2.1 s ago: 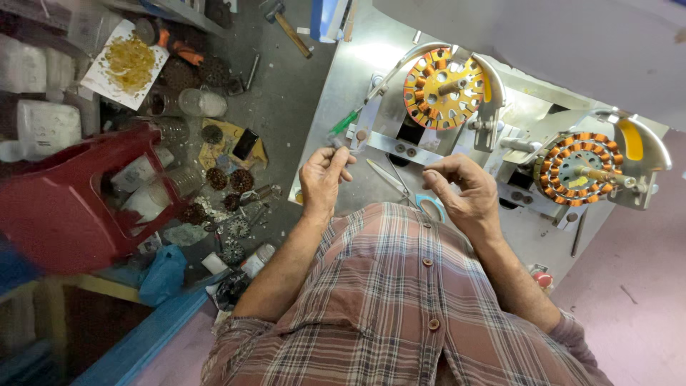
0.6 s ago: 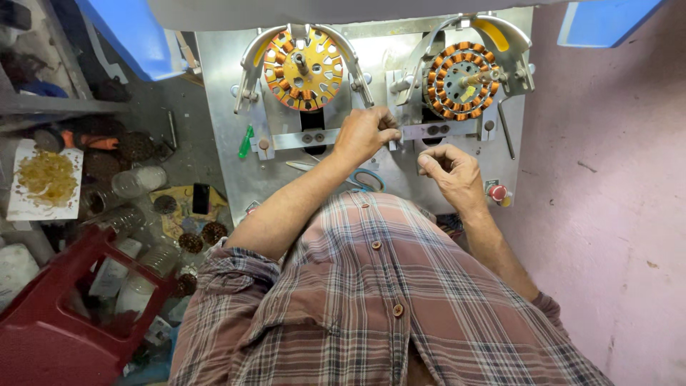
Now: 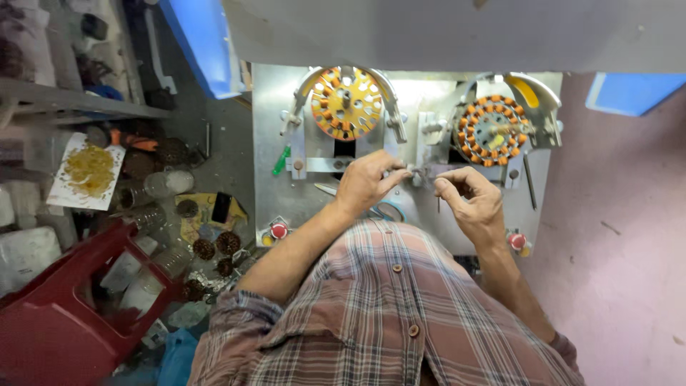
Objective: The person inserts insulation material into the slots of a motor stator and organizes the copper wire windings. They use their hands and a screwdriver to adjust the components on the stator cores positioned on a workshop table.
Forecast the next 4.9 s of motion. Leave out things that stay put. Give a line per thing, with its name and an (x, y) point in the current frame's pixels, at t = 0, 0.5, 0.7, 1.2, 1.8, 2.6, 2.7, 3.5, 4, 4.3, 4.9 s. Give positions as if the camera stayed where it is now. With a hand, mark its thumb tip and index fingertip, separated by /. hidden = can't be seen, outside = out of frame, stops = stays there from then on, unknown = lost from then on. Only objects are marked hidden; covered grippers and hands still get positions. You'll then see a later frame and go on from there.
small grey strip of insulation material: (420, 175) (405, 164) stops
yellow stator with partial copper windings: (346, 103) (349, 103) (344, 100) (351, 104) (338, 100) (339, 101) (339, 101) (340, 90) stops
left hand: (406, 174)/(399, 166) (316, 122)/(309, 98) (330, 109)/(309, 80) (312, 86)/(327, 79) (310, 84)/(329, 79) (311, 88)/(329, 80) (310, 89)/(328, 79) (285, 222)/(262, 220) (285, 233)/(266, 208) (284, 232)/(271, 202) (346, 314)/(333, 288)
right hand: (439, 180)/(439, 178) (389, 74)/(395, 59) (390, 49)/(391, 39) (374, 53)/(375, 50) (349, 69)/(351, 62) (340, 92)/(337, 76) (347, 79)/(337, 69) (394, 138)/(394, 127) (397, 152)/(398, 140) (399, 154)/(398, 142) (418, 161)/(419, 150)

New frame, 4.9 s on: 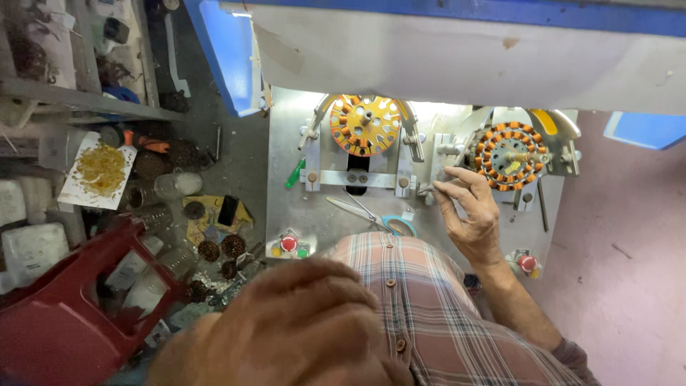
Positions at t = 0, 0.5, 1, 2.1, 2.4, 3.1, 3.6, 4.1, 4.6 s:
small grey strip of insulation material: (426, 193) (426, 193) (435, 189) (414, 178) (395, 181) (382, 178) stops
left hand: (374, 358)/(362, 332) outside (428, 189)/(424, 174) (409, 203)/(406, 194) (397, 207)/(395, 185) (384, 192)/(386, 188) (384, 183)/(384, 187) stops
right hand: (434, 192)/(436, 183) (464, 197)/(467, 189) (428, 206)/(452, 187) (426, 190)/(420, 182) (402, 191)/(404, 188) (395, 181)/(392, 181) (401, 178)/(396, 177) stops

